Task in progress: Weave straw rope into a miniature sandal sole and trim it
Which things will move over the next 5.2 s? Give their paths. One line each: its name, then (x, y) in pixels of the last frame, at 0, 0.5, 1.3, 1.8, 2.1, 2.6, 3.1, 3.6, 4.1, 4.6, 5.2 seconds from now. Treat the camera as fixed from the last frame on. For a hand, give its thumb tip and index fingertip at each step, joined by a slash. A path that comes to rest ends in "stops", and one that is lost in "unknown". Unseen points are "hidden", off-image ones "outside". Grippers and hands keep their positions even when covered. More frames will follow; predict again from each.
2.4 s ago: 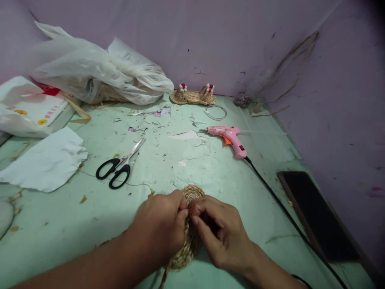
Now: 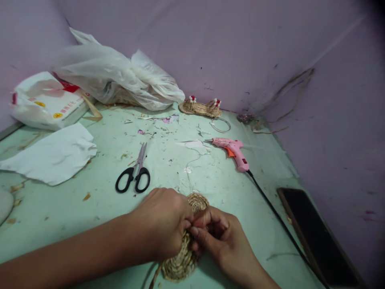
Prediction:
left hand: (184, 226)/(182, 238) (191, 242)/(188, 234) (186, 215)/(190, 222) (186, 221)/(189, 228) (184, 222)/(187, 228) (186, 218)/(190, 222) (182, 224)/(189, 230) (180, 223)/(181, 231) (185, 222)/(191, 225) (186, 226)/(187, 231) (186, 224)/(187, 231)
right hand: (189, 230)/(196, 233) (189, 231)/(197, 234) (198, 229)/(205, 238) (199, 229)/(199, 242) (199, 229)/(197, 239) (199, 226)/(199, 239) (199, 228)/(193, 235) (199, 229)/(196, 235) (199, 228)/(200, 238) stops

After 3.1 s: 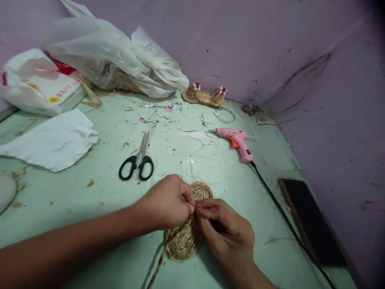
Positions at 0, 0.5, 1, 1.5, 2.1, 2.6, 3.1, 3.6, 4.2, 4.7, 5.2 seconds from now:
left hand: (186, 210)/(192, 216) (184, 210)/(185, 216) (189, 208)/(195, 211) (190, 212)/(191, 217) (190, 211)/(190, 217) (182, 207)/(185, 212) (181, 206)/(185, 210) unknown
right hand: (204, 214)/(198, 220) (203, 215)/(200, 221) (203, 214)/(204, 223) (203, 215)/(204, 225) (204, 215)/(205, 225) (207, 218)/(209, 230) (209, 217)/(211, 230) (207, 217)/(210, 229) (205, 207)/(208, 215) (200, 207)/(207, 209) (197, 209)/(202, 208)

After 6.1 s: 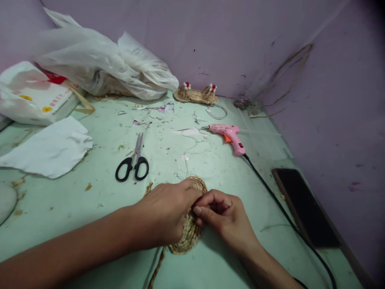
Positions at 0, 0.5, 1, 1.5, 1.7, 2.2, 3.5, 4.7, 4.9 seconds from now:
long braided straw rope: (162, 255) (163, 251) (159, 254) (159, 256) (160, 257) (157, 266) (161, 257) stops
left hand: (191, 213)/(196, 210) (173, 188)/(179, 188) (187, 205)/(191, 215) (186, 205)/(185, 210) (186, 203)/(184, 210) (189, 203)/(188, 210) stops
right hand: (194, 209)/(199, 212) (194, 209)/(199, 212) (191, 208)/(197, 212) (193, 209)/(202, 206) (200, 209)/(195, 207) (202, 204)/(199, 211) (201, 208)/(192, 206) (201, 209)/(195, 212) (200, 209)/(193, 209)

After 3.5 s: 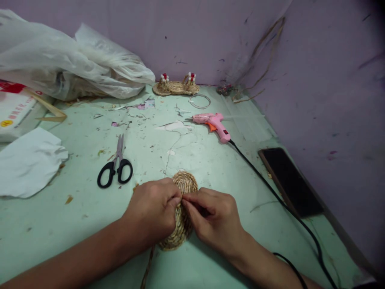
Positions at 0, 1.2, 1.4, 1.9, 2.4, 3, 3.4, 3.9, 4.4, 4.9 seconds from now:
long braided straw rope: (151, 257) (149, 258) (149, 258) (149, 258) (151, 257) (152, 255) (153, 251) (153, 252) outside (206, 255)
thin thread: (168, 159) (169, 158) (169, 158) (168, 159) (168, 158) (168, 158) (168, 159) (168, 159) (157, 159) (139, 160)
left hand: (175, 197)/(176, 208) (176, 199)/(179, 210) (176, 199)/(178, 208) (174, 200)/(180, 206) (171, 205)/(180, 209) (162, 192)/(162, 198) (158, 190)/(155, 197) (158, 186)/(157, 194) (165, 196)/(165, 206) (91, 149)/(98, 144)
right hand: (188, 202)/(180, 201) (189, 202)/(184, 206) (188, 202)/(182, 204) (189, 203)/(185, 209) (188, 205)/(185, 210) (191, 210)/(192, 219) (193, 211)/(195, 219) (191, 205)/(192, 210) (176, 216)/(164, 208) (234, 170)/(220, 170)

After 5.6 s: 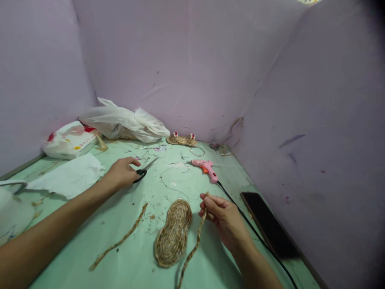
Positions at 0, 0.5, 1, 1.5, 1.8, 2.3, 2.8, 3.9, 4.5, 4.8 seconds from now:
black-handled scissors: (143, 171) (182, 224) (192, 228) (191, 228) (192, 226) (128, 168) (112, 173) stops
long braided straw rope: (197, 242) (211, 241) (206, 222) (204, 219) (200, 209) (193, 241) (186, 236) (189, 250) (187, 257) (187, 271)
short braided straw rope: (123, 239) (123, 239) (123, 239) (123, 239) (123, 239) (123, 239) (123, 239) (112, 237) (173, 221) (182, 233)
left hand: (140, 174)/(140, 166) (190, 215)/(193, 227) (197, 243)/(203, 233) (194, 240)/(203, 227) (197, 245)/(202, 228) (129, 174)/(126, 174) (164, 184)/(167, 184) (140, 208)/(135, 213) (183, 192)/(177, 193) (185, 199)/(178, 195)
right hand: (204, 197)/(201, 198) (220, 191)/(219, 193) (207, 201)/(209, 208) (202, 205)/(205, 214) (199, 208)/(202, 215) (199, 190)/(199, 193) (161, 183)/(162, 191) (184, 192)/(182, 192) (185, 200)/(186, 196) (183, 205)/(184, 198)

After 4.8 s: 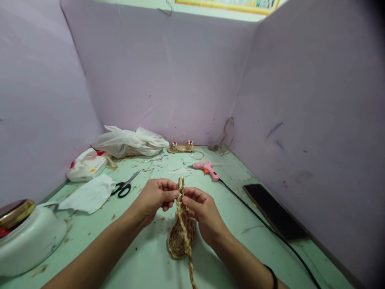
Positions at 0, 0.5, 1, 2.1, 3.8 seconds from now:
long braided straw rope: (189, 249) (194, 246) (196, 247) (191, 266) (192, 250)
short braided straw rope: (182, 218) (180, 227) (180, 230) (187, 224) (168, 195)
left hand: (183, 194)/(178, 192) (184, 202)/(181, 201) (184, 199)/(182, 196) (182, 195)/(177, 195) (161, 177)/(158, 175)
right hand: (181, 198)/(182, 194) (186, 195)/(185, 192) (182, 198)/(183, 201) (192, 186)/(181, 189) (177, 200)/(168, 209)

